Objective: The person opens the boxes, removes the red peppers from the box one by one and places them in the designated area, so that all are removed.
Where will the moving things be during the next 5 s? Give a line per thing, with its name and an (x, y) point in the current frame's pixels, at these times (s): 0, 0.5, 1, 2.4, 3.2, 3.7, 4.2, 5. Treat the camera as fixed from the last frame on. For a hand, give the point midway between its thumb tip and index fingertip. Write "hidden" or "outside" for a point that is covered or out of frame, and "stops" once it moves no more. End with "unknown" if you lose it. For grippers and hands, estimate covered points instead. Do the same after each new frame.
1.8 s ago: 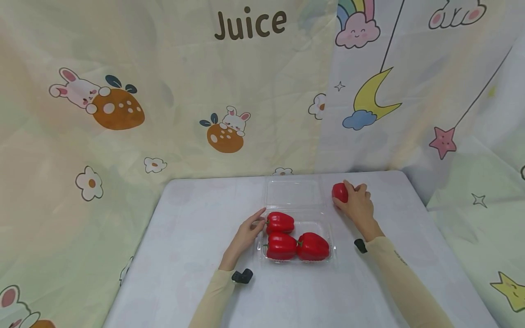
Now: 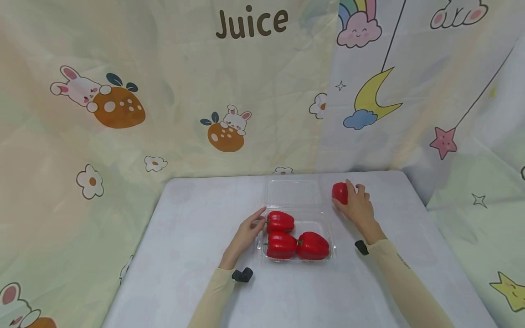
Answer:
right hand: (345, 193) (345, 196) (345, 197) (336, 208) (321, 222) (314, 232) (309, 241) (309, 250)

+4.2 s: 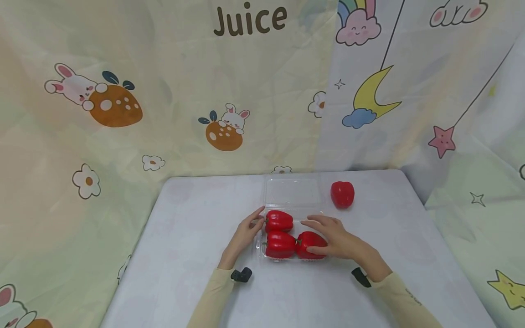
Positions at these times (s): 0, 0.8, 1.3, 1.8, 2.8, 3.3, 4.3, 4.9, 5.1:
red bell pepper: (312, 245) (311, 245) (312, 245) (312, 244) (312, 243) (312, 242) (315, 234) (320, 229) (323, 227)
right hand: (308, 241) (308, 249) (307, 248) (307, 248) (308, 248) (308, 246) (313, 237) (318, 232) (321, 231)

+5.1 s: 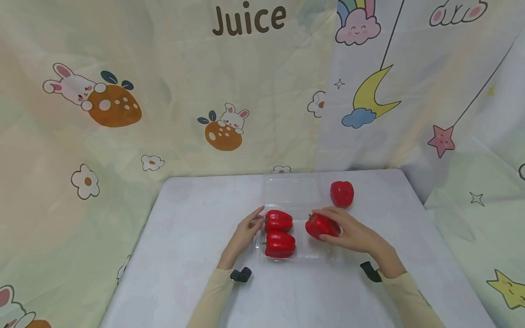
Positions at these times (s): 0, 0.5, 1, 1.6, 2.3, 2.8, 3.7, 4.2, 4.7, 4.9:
red bell pepper: (322, 227) (329, 221) (336, 214) (344, 209) (355, 203) (360, 203) (362, 202) (365, 202) stops
right hand: (321, 231) (328, 223) (335, 215) (343, 209) (357, 202) (362, 200) (365, 200) (367, 199) stops

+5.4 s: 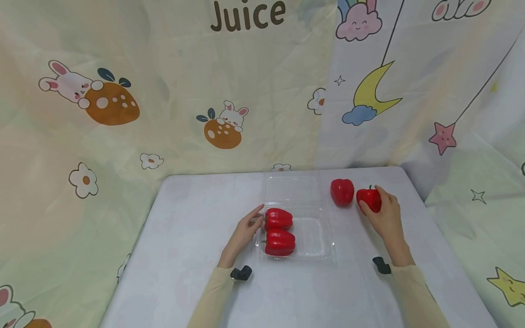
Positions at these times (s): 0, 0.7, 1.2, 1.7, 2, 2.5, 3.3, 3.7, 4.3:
right hand: (374, 196) (372, 194) (371, 194) (369, 191) (370, 190) (370, 190) (371, 190) (371, 188) (365, 186)

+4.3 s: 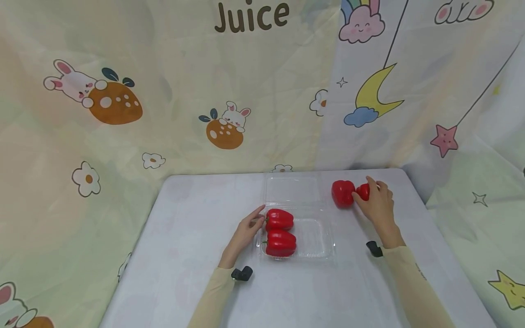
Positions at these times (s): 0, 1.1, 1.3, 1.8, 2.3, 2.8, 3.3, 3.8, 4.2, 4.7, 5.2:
right hand: (366, 188) (351, 192) (346, 194) (337, 198) (327, 202) (317, 205) (307, 208) (294, 216) (287, 219) (283, 225) (281, 229)

